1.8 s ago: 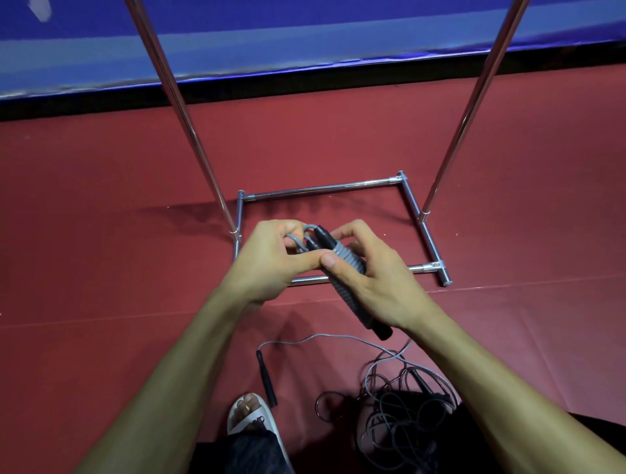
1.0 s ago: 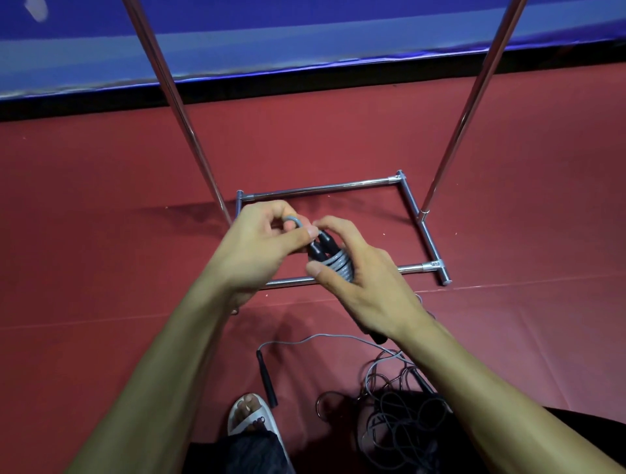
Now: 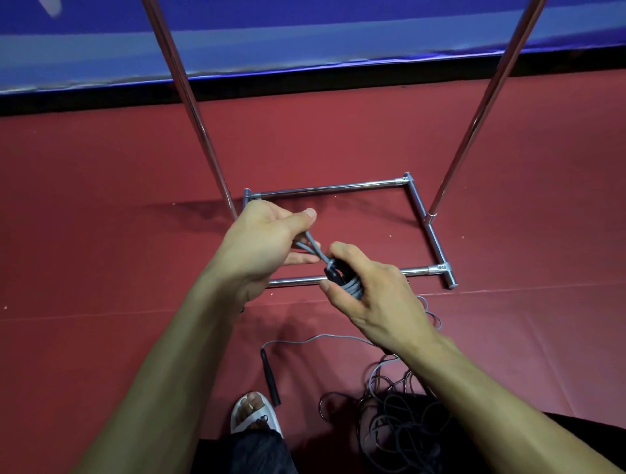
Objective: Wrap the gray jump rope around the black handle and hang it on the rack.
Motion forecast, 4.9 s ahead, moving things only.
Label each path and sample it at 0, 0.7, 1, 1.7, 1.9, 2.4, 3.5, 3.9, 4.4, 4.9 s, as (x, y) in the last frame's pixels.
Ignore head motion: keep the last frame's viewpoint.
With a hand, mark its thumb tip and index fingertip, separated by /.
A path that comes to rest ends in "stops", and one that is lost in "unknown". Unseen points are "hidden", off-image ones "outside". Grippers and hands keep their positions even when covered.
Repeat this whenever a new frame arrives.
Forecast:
coiled gray jump rope with black handles: (347, 283) (350, 285) (360, 269) outside outside outside outside outside outside outside
left hand: (315, 208)/(316, 240) (320, 220)/(317, 240) (332, 212)/(325, 220) outside outside unknown
right hand: (321, 284)/(325, 256) (318, 285)/(340, 269) (328, 264)/(332, 230) outside outside unknown

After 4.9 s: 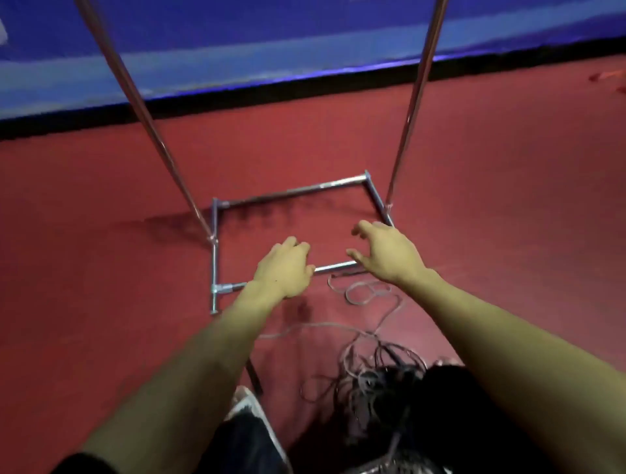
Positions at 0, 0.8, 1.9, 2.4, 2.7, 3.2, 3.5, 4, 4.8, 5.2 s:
loose gray jump rope with black handles: (347, 327) (347, 327) (399, 256) (387, 122) outside outside (345, 55) (369, 212) (322, 251) (324, 250)
left hand: (314, 265)/(303, 258) (328, 331)/(324, 318) (356, 216)/(362, 213) (359, 107)/(385, 43) outside outside unknown
right hand: (348, 252)/(355, 236) (356, 333)/(360, 325) (333, 193)/(343, 198) (320, 46)/(325, 29) unknown

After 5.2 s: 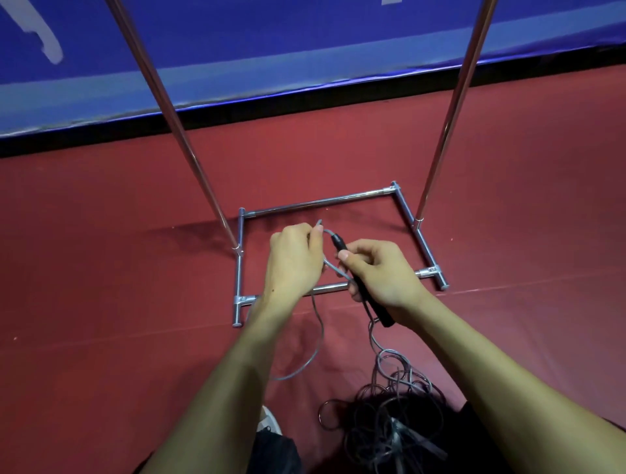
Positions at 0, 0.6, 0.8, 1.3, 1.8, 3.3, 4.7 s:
loose gray jump rope with black handles: (354, 276) (369, 277) (376, 267) (343, 289) (375, 275) (369, 269) (390, 292)
gray jump rope with white handles: (401, 438) (401, 438) (401, 438) (401, 438) (387, 412) (350, 354) (370, 392)
left hand: (316, 221)/(318, 250) (352, 247)/(368, 264) (365, 281)/(367, 285) (256, 198)/(268, 194) (359, 277)/(368, 284) (298, 222)/(320, 227) (353, 282)/(357, 297)
right hand: (339, 252)/(338, 263) (346, 251)/(345, 253) (366, 234)/(359, 239) (339, 286)/(342, 296) (373, 235)/(364, 243) (355, 237)/(361, 245) (387, 260)/(389, 267)

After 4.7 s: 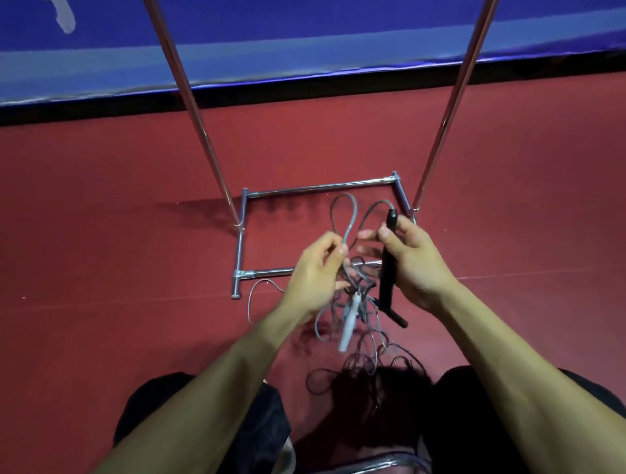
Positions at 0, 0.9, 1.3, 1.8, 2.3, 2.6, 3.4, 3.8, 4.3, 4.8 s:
loose gray jump rope with black handles: (377, 256) (352, 267) (356, 263) (370, 271) (366, 276) (362, 277) (357, 285) (360, 276) stops
gray jump rope with white handles: (349, 318) (337, 298) (352, 311) (364, 325) (365, 320) (364, 323) (361, 325) (358, 324) (356, 333) (343, 332)
left hand: (345, 247)/(347, 258) (308, 210)/(314, 221) (316, 202)/(320, 215) (359, 265)/(356, 260) (342, 251)/(343, 264) (331, 241)/(332, 253) (341, 270)/(326, 290) (348, 260)/(344, 278) (342, 264)/(340, 279) (336, 261)/(345, 272)
right hand: (376, 228)/(377, 233) (365, 279)/(386, 265) (353, 282)/(380, 273) (366, 281)/(389, 266) (366, 275)/(386, 265) (371, 277)/(391, 265) (380, 284)/(400, 280) (340, 287)/(359, 265) (344, 272)/(371, 252) (359, 271)/(379, 264)

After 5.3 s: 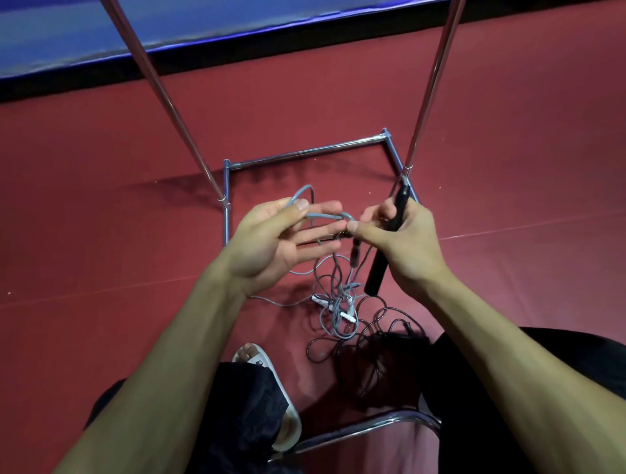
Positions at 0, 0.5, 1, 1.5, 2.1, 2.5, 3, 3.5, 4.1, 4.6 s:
loose gray jump rope with black handles: (352, 230) (347, 230) (332, 230) (327, 217) (322, 226) (330, 236) (329, 233) (335, 214) (330, 229) (335, 219)
left hand: (312, 207)/(316, 221) (319, 242)/(319, 238) (292, 205)/(301, 201) (273, 214)/(269, 223) (296, 224)/(299, 219) (305, 212)/(310, 218) (305, 212)/(311, 197) (294, 210)/(290, 191) (295, 205)/(299, 202) (292, 209)/(287, 227)
right hand: (346, 228)/(388, 214) (358, 213)/(397, 206) (334, 228)/(360, 221) (346, 209)/(378, 207) (344, 204)/(390, 204) (345, 213)/(388, 201) (347, 209)/(380, 209) (351, 207)/(384, 207) (339, 230)/(358, 222) (357, 220)/(376, 203)

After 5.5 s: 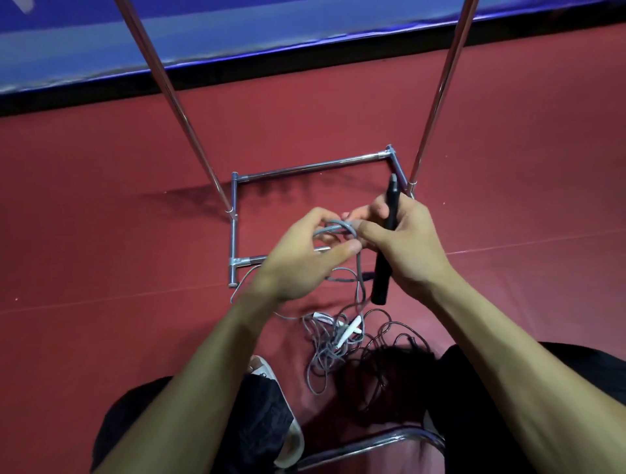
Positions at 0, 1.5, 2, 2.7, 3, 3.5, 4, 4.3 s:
loose gray jump rope with black handles: (357, 239) (373, 188) (409, 163) (377, 108) outside outside (390, 47) outside
left hand: (358, 244)/(347, 232) outside (298, 239)/(306, 267) (349, 158)/(379, 154) (367, 28)/(389, 76) unknown
right hand: (351, 225)/(380, 215) (350, 196)/(337, 207) (419, 102)/(408, 106) outside unknown

